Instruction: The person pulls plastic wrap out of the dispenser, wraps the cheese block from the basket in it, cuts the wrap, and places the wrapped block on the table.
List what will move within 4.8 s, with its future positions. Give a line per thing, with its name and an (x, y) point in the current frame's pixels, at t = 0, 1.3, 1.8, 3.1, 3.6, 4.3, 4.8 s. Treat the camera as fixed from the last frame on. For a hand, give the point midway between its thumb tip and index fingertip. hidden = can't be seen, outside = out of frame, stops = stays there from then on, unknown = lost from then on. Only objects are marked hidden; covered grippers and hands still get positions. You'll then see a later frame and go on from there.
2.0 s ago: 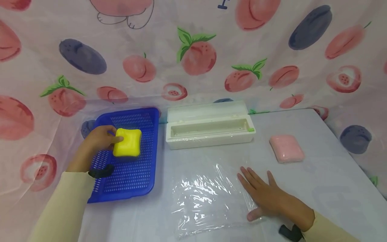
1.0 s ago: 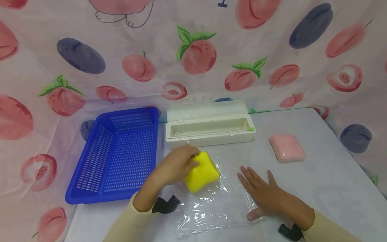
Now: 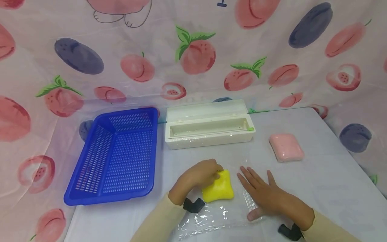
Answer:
clear plastic wrap sheet: (213, 194) (213, 192) (213, 190) (214, 186) (214, 177) stops
left hand: (221, 174) (224, 178) (224, 177) (183, 216) (179, 189) (177, 183) (216, 198)
right hand: (241, 196) (242, 195) (246, 194) (256, 204) (252, 182) (248, 179) (224, 193)

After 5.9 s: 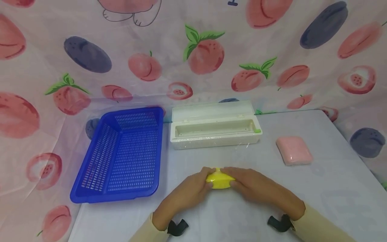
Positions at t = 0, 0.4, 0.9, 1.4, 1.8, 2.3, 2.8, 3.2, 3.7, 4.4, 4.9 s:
yellow cheese block: (220, 179) (218, 166) (219, 157) (217, 152) stops
clear plastic wrap sheet: (218, 172) (217, 162) (219, 155) stops
left hand: (215, 177) (212, 167) (211, 154) (213, 155) (218, 151) (250, 128) (257, 131) (246, 129) (242, 129) (228, 131) (214, 134)
right hand: (225, 177) (226, 162) (227, 149) (223, 150) (242, 138) (253, 130) (253, 132) stops

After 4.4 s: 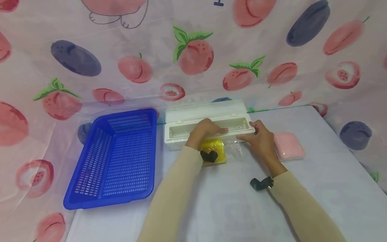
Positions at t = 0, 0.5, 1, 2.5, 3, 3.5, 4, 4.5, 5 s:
yellow cheese block: (212, 152) (212, 152) (212, 152) (212, 152) (212, 152) (211, 153) (220, 163) (220, 176) (221, 179)
clear plastic wrap sheet: (213, 152) (213, 152) (213, 152) (213, 152) (210, 152) (212, 153) (219, 165) (219, 176) (219, 183)
left hand: (221, 130) (208, 133) (195, 132) (168, 139) (183, 148) (187, 151) (190, 170) (193, 165) (212, 177)
right hand: (244, 131) (244, 131) (244, 130) (244, 129) (249, 136) (239, 144) (244, 151) (236, 151) (218, 165)

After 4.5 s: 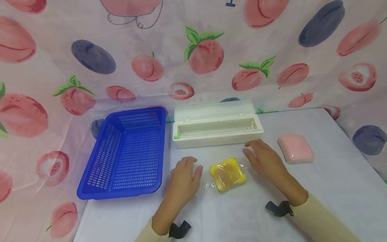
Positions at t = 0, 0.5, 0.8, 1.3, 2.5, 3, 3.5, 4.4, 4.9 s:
left hand: (200, 164) (219, 176) (219, 182) (216, 181) (220, 190) (221, 184) (221, 179) (223, 184) (226, 184)
right hand: (244, 151) (225, 164) (232, 158) (235, 170) (235, 196) (231, 184) (229, 180) (236, 188) (237, 185)

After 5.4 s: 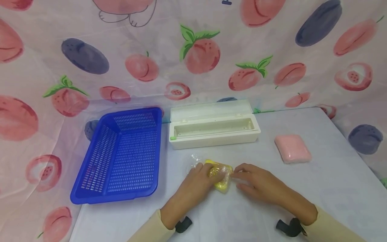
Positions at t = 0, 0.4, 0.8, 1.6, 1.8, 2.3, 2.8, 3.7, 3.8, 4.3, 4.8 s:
yellow cheese block: (218, 176) (217, 180) (218, 180) (220, 172) (221, 172) (221, 171) (220, 172) (222, 174) (222, 174) (222, 175) (223, 184)
clear plastic wrap sheet: (215, 174) (216, 181) (216, 186) (220, 180) (221, 179) (222, 176) (220, 173) (222, 174) (222, 174) (222, 175) (223, 184)
left hand: (224, 177) (223, 179) (220, 177) (214, 175) (214, 183) (220, 188) (222, 180) (219, 184) (219, 182) (218, 180) (219, 191)
right hand: (235, 181) (236, 182) (236, 183) (231, 184) (232, 191) (230, 187) (226, 183) (228, 184) (228, 183) (231, 186) (227, 186)

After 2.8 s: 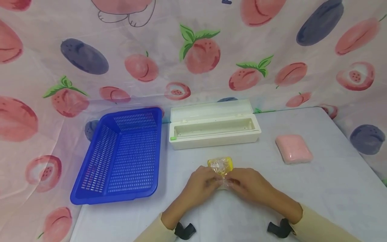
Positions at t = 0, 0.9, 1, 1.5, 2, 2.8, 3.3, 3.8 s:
yellow cheese block: (221, 173) (222, 174) (222, 175) (222, 175) (223, 185) (229, 181) (250, 164) hidden
clear plastic wrap sheet: (221, 173) (222, 174) (222, 175) (222, 175) (223, 185) (229, 181) (250, 164) hidden
left hand: (222, 181) (219, 184) (219, 183) (218, 180) (219, 192) (223, 172) (240, 163) unknown
right hand: (227, 184) (229, 184) (228, 183) (231, 186) (228, 186) (234, 170) (258, 156) unknown

